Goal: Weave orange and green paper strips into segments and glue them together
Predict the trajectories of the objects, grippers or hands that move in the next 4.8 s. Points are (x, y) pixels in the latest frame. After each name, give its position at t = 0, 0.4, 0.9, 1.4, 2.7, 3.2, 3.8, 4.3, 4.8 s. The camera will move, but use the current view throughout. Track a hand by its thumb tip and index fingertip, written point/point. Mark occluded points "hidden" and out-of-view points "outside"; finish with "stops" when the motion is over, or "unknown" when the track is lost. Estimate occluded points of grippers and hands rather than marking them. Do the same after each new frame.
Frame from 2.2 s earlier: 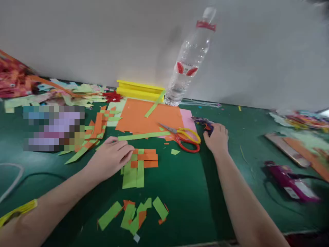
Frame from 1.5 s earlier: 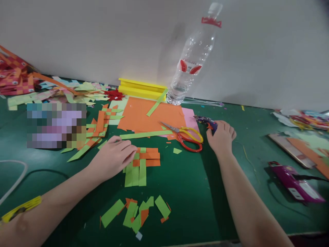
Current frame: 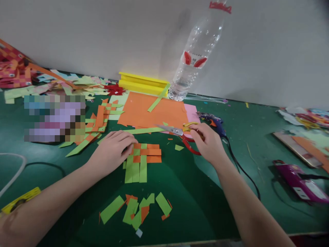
scissors with yellow and red handles: (181, 132) (173, 147) (177, 146) (176, 143) (175, 147) (180, 147) (173, 147) (176, 145) (176, 144)
left hand: (132, 144)/(136, 145) (134, 146)/(138, 146) (134, 147)/(138, 147) (134, 146)/(138, 148) (134, 147)/(137, 147) (134, 147)/(137, 147) (135, 147)/(138, 147) (106, 122)/(102, 114) (104, 121)/(99, 114)
right hand: (191, 131)/(188, 132) (177, 139)/(179, 143) (180, 139)/(182, 144) (182, 136)/(183, 140) (179, 139)/(182, 144) (183, 139)/(186, 143) (177, 138)/(180, 143) (182, 135)/(185, 140) (182, 135)/(184, 140)

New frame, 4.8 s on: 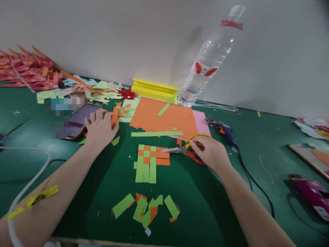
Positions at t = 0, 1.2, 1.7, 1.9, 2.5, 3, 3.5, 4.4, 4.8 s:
scissors with yellow and red handles: (185, 150) (192, 148) (196, 137) stops
orange and green woven paper piece: (149, 159) (149, 159) (149, 159) (149, 159) (150, 159) (150, 161) (150, 167) (153, 161) (154, 164)
left hand: (117, 123)/(114, 116) (144, 148)/(146, 143) (142, 143)/(143, 141) (142, 145)/(145, 143) (144, 146)/(141, 145) (147, 160)/(142, 148) (151, 158)/(146, 152) (151, 148)/(150, 145) (150, 149)/(150, 150)
right hand: (191, 141)/(192, 146) (198, 139)/(199, 144) (207, 132)/(203, 136) (206, 132)/(204, 135) (207, 133)/(205, 135) (186, 145)/(182, 142) (174, 150)/(170, 143) (166, 151)/(165, 155) (166, 153)/(165, 157)

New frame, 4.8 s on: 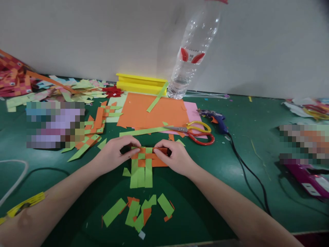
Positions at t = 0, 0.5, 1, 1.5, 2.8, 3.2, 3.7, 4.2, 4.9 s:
orange and green woven paper piece: (145, 163) (145, 164) (144, 166) (143, 166) (142, 170) (143, 174) (147, 163) stops
left hand: (139, 149)/(139, 149) (142, 152)/(140, 151) (142, 155)/(142, 154) (141, 154)/(141, 155) (143, 153)/(142, 155) (144, 158)/(144, 156) (141, 152)/(141, 146) (141, 153)/(143, 150) (142, 151)/(138, 150)
right hand: (156, 151)/(155, 155) (155, 151)/(155, 155) (155, 153)/(154, 156) (153, 153)/(153, 157) (148, 159)/(147, 151) (147, 160)/(145, 163) (154, 151)/(153, 152) (151, 154)/(150, 153) (151, 154)/(151, 154)

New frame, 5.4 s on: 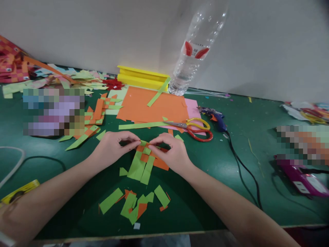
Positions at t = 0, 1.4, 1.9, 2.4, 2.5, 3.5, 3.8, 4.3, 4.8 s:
orange and green woven paper piece: (145, 158) (140, 148) (140, 148) (141, 148) (141, 150) (142, 159) (141, 161) (137, 158) (138, 153)
left hand: (139, 143)/(138, 145) (137, 139)/(133, 134) (137, 139)/(133, 135) (137, 140)/(134, 138) (138, 141)/(135, 139) (142, 144)/(141, 147) (142, 146)/(141, 149) (139, 142)/(138, 145) (140, 141)/(139, 138)
right hand: (151, 146)/(150, 147) (155, 140)/(154, 141) (155, 140)/(154, 141) (155, 140)/(155, 141) (154, 142)/(154, 138) (148, 147)/(144, 146) (145, 147)/(142, 149) (142, 143)/(139, 144) (141, 139)/(139, 140)

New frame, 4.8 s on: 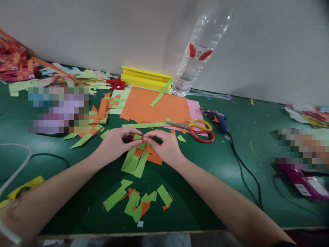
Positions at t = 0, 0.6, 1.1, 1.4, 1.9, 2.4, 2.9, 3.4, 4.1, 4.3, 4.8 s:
orange and green woven paper piece: (141, 153) (142, 150) (148, 134) (150, 133) (148, 134) (149, 135) (145, 131) (139, 121) (117, 106) (112, 106) (137, 135)
left hand: (143, 140)/(142, 138) (142, 146)/(142, 137) (144, 141)/(139, 124) (141, 136)/(137, 128) (136, 128)/(131, 134) (137, 130)/(131, 126) (131, 125)/(129, 125) (123, 118)/(120, 120) (107, 110)/(101, 114) (103, 109)/(97, 112) (125, 122)/(121, 124)
right hand: (145, 139)/(143, 139) (145, 139)/(143, 140) (160, 124)/(160, 124) (162, 122)/(162, 124) (156, 127)/(155, 126) (156, 128)/(156, 133) (168, 120)/(159, 130) (160, 125)/(154, 122) (182, 114)/(177, 122) (176, 114)/(177, 127) (175, 117)/(164, 116)

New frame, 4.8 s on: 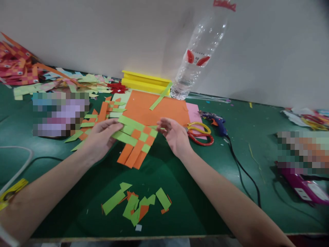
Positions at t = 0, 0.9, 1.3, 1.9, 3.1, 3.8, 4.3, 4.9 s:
orange and green woven paper piece: (137, 138) (139, 153) (136, 152) (135, 154) (136, 152) stops
left hand: (125, 125)/(121, 127) (144, 148)/(143, 142) (141, 146)/(141, 141) (142, 144)/(142, 142) (142, 149)/(143, 147) (141, 150)/(143, 142) (142, 150)/(144, 138) (141, 148)/(143, 141)
right hand: (173, 120)/(163, 119) (146, 140)/(149, 140) (146, 142)/(149, 141) (145, 144)/(149, 143) (145, 143)/(148, 140) (143, 152)/(144, 145) (145, 147)/(145, 145) (145, 146)/(146, 147)

